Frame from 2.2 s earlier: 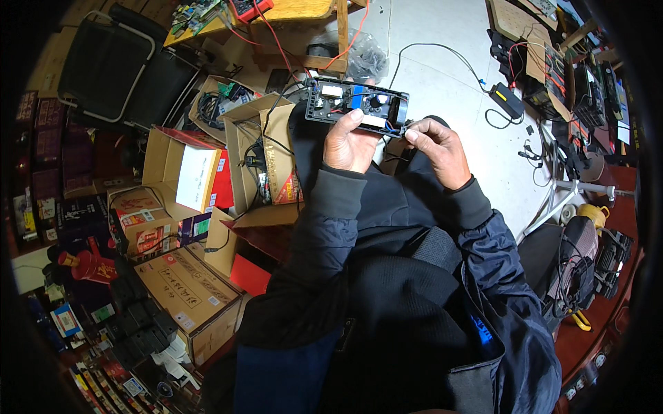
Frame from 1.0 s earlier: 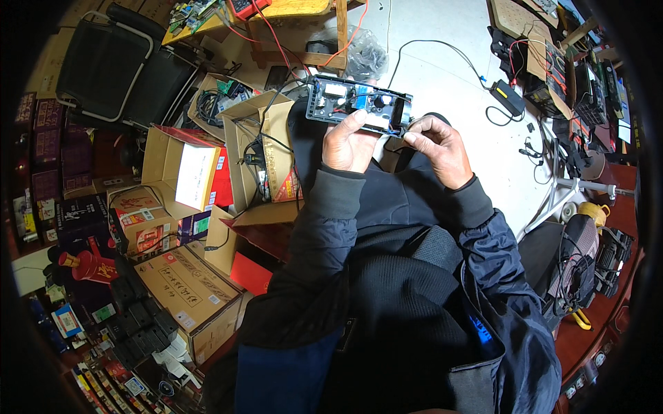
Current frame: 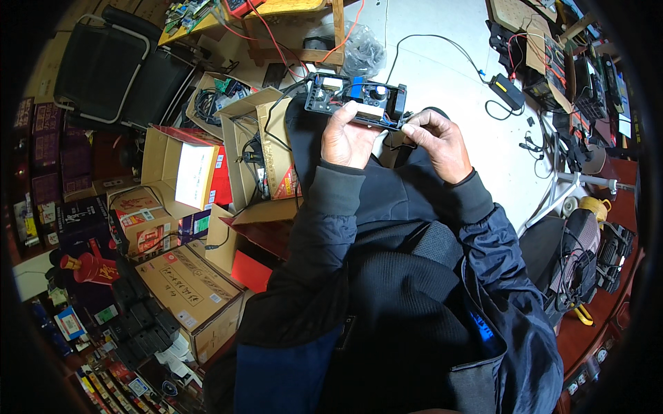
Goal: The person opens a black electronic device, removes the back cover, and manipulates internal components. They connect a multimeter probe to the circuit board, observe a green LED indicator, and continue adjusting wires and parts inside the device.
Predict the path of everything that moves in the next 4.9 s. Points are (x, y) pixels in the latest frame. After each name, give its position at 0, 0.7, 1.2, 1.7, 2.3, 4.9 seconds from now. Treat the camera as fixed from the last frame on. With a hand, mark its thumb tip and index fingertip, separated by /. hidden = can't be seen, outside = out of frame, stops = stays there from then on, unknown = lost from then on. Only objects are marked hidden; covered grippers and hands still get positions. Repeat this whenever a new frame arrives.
open black charger with circuit board: (356, 101) (356, 99) (367, 98) (391, 105) (577, 51) hidden
black output cable with socket connector: (271, 112) (271, 112) (271, 112) (271, 112) (271, 112) (425, 64)
black power cord with plug: (406, 128) (413, 125) hidden hidden (504, 150) (504, 150)
left hand: (350, 103)/(364, 88) (345, 95)/(364, 83) (364, 107)/(369, 86) (391, 115)/(394, 92) (323, 201)/(316, 178) (416, 36)/(446, 38)
right hand: (409, 128)/(407, 129) (422, 115)/(410, 121) (403, 139)/(412, 104) (404, 145)/(418, 99) (598, 79)/(589, 57) unknown

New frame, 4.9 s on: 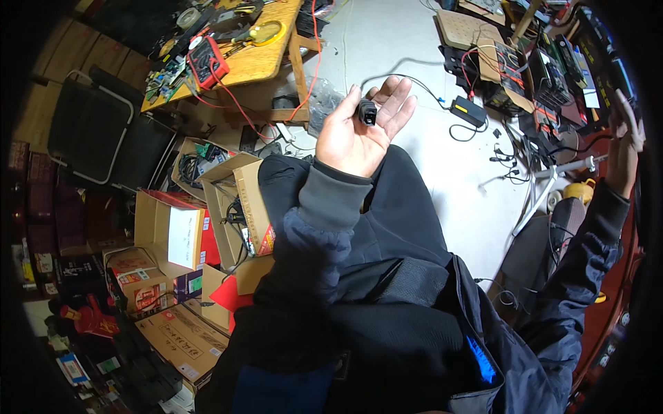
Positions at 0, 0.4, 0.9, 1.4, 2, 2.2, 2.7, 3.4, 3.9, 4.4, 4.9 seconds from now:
open black charger with circuit board: (606, 72) (564, 68) (462, 91) (408, 82) (252, 7) (216, 17) (295, 76) (359, 117) (363, 122) (356, 128) (402, 145)
black output cable with socket connector: (368, 112) (363, 108) (420, 140) (388, 130) (233, 84) (207, 93) (286, 130) (350, 156) (351, 160) (339, 166) (379, 182)
black power cord with plug: (575, 148) (575, 148) (575, 148) (451, 159) (476, 219) (483, 239) (481, 227) (490, 176) (532, 178) (515, 154) (485, 170)
left hand: (353, 89)/(379, 84) (342, 85)/(362, 79) (422, 95)/(436, 101) (371, 82)/(387, 87) (215, 39)/(234, 36) (192, 55)/(207, 50) (267, 94)/(281, 86) (341, 125)/(349, 125) (338, 128)/(349, 129) (331, 133)/(339, 132) (376, 145)/(384, 148)
right hand: (624, 109)/(617, 90) (577, 105)/(582, 98) (466, 132)/(497, 102) (443, 167)/(447, 146) (480, 219)/(480, 216) (488, 240)/(489, 238) (493, 257)/(490, 270) (548, 196)/(545, 194) (564, 176)/(556, 161) (524, 158)/(516, 142) (472, 162)/(460, 159)

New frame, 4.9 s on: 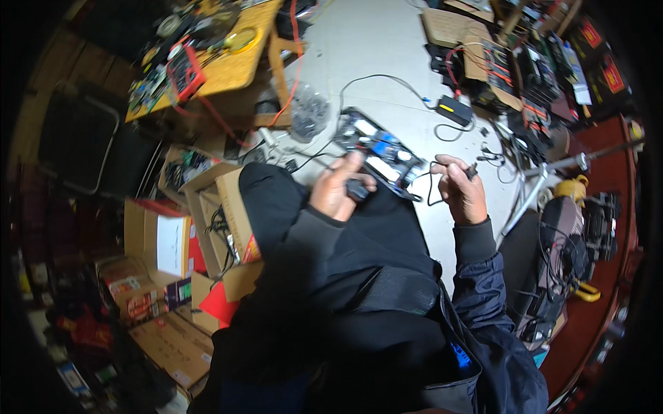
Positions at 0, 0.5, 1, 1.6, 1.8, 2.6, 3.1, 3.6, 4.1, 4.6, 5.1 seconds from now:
open black charger with circuit board: (379, 151) (402, 166) (427, 110) (385, 114) (383, 116) stops
black output cable with socket connector: (356, 189) (381, 197) (258, 179) (258, 162) (258, 161) (268, 164) (331, 80) stops
black power cord with plug: (469, 172) (461, 184) (459, 146) (409, 131) (405, 133) (389, 143) (351, 148) (366, 145) (397, 178) (388, 169) (374, 145)
white power strip: (266, 137) (266, 137) (266, 137) (266, 137) (266, 137) (266, 137) (266, 137) (266, 137) (278, 154) (278, 145) (291, 103)
left hand: (351, 152)/(361, 154) (380, 164)/(390, 167) (249, 151)/(255, 144) (250, 147)/(258, 135) (250, 147)/(258, 135) (261, 140)/(272, 134) (331, 146)/(329, 144) (274, 167)/(279, 159) (290, 164)/(288, 163) (282, 160)/(287, 157) (303, 118)/(312, 117)
right hand: (453, 166)/(441, 163) (453, 175)/(430, 175) (457, 131)/(447, 133) (401, 125)/(395, 129) (398, 128)/(391, 131) (382, 144)/(379, 142) (341, 149)/(345, 154) (362, 147)/(364, 153) (383, 176)/(387, 172) (376, 168)/(381, 169) (358, 146)/(369, 153)

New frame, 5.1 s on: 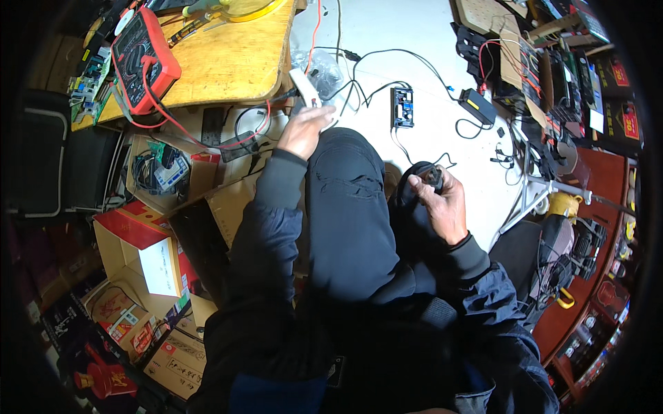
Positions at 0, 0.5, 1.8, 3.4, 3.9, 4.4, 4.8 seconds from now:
black power cord with plug: (431, 179) (428, 108) (381, 154) (365, 150) (355, 149) (357, 150) (348, 159)
white power strip: (306, 89) (370, 84) (354, 122) (354, 139) (354, 136) (356, 142) (344, 155)
left hand: (327, 115)/(335, 111) (391, 154)/(385, 142) (355, 138)/(353, 126) (341, 138)/(353, 134) (281, 170)/(273, 157) (246, 160)/(242, 145) (247, 160)/(248, 148)
right hand: (413, 179)/(425, 190) (397, 111)/(404, 113) (377, 162)/(381, 159) (360, 146)/(359, 161) (359, 153)/(356, 156) (365, 165)/(362, 151) (370, 178)/(361, 170)

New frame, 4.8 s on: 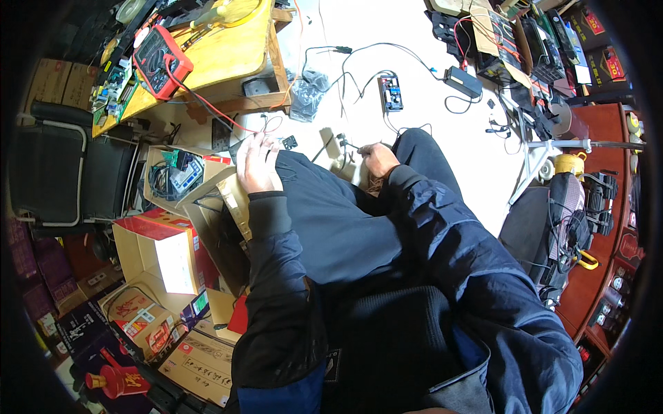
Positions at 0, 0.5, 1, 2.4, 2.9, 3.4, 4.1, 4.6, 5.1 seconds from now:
open black charger with circuit board: (391, 93) (391, 93) (391, 93) (391, 93) (391, 93) (391, 93) (391, 93) (391, 93) (393, 79)
black power cord with plug: (345, 144) (346, 138) (345, 121) (342, 127) (344, 115) (344, 137) (336, 130) stops
white power strip: (341, 140) (343, 133) (342, 116) (339, 119) (343, 107) (339, 132) (331, 122) stops
left hand: (251, 143)/(252, 136) (253, 142)/(254, 134) (257, 141)/(258, 133) (307, 129)/(309, 119) (300, 119)/(279, 126) (310, 123)/(309, 118) (344, 98)/(351, 95) (363, 101)/(370, 99) (367, 94)/(368, 96)
right hand: (368, 158)/(359, 153) (366, 155)/(353, 143) (362, 137)/(351, 125) (368, 132)/(366, 130) (357, 122)/(358, 128) (359, 135)/(353, 130) (393, 109)/(412, 108) (383, 108)/(399, 107) (382, 100)/(388, 98)

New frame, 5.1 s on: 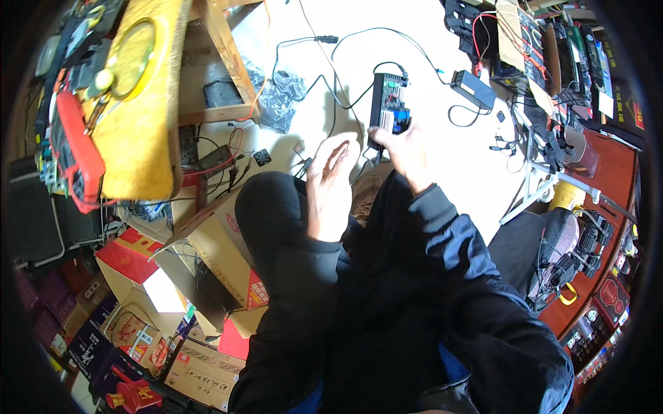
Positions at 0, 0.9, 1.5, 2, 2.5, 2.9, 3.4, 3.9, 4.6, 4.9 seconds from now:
open black charger with circuit board: (390, 109) (361, 304) (364, 304) (363, 290) (363, 299) (365, 307) (365, 309) (367, 295) (358, 300) (358, 300)
left hand: (351, 147)/(353, 139) (345, 215)/(385, 211) (343, 215)/(383, 213) (333, 210)/(383, 210) (336, 213)/(374, 201) (343, 228)/(374, 204) (347, 231)/(374, 204) (348, 216)/(376, 201) (353, 217)/(361, 206) (353, 217)/(361, 208)
right hand: (372, 132)/(381, 125) (403, 217)/(404, 203) (403, 224)/(403, 213) (416, 221)/(420, 214) (397, 229)/(387, 215) (394, 229)/(387, 212) (396, 230)/(387, 211) (397, 219)/(391, 210) (382, 226)/(379, 211) (382, 227)/(379, 211)

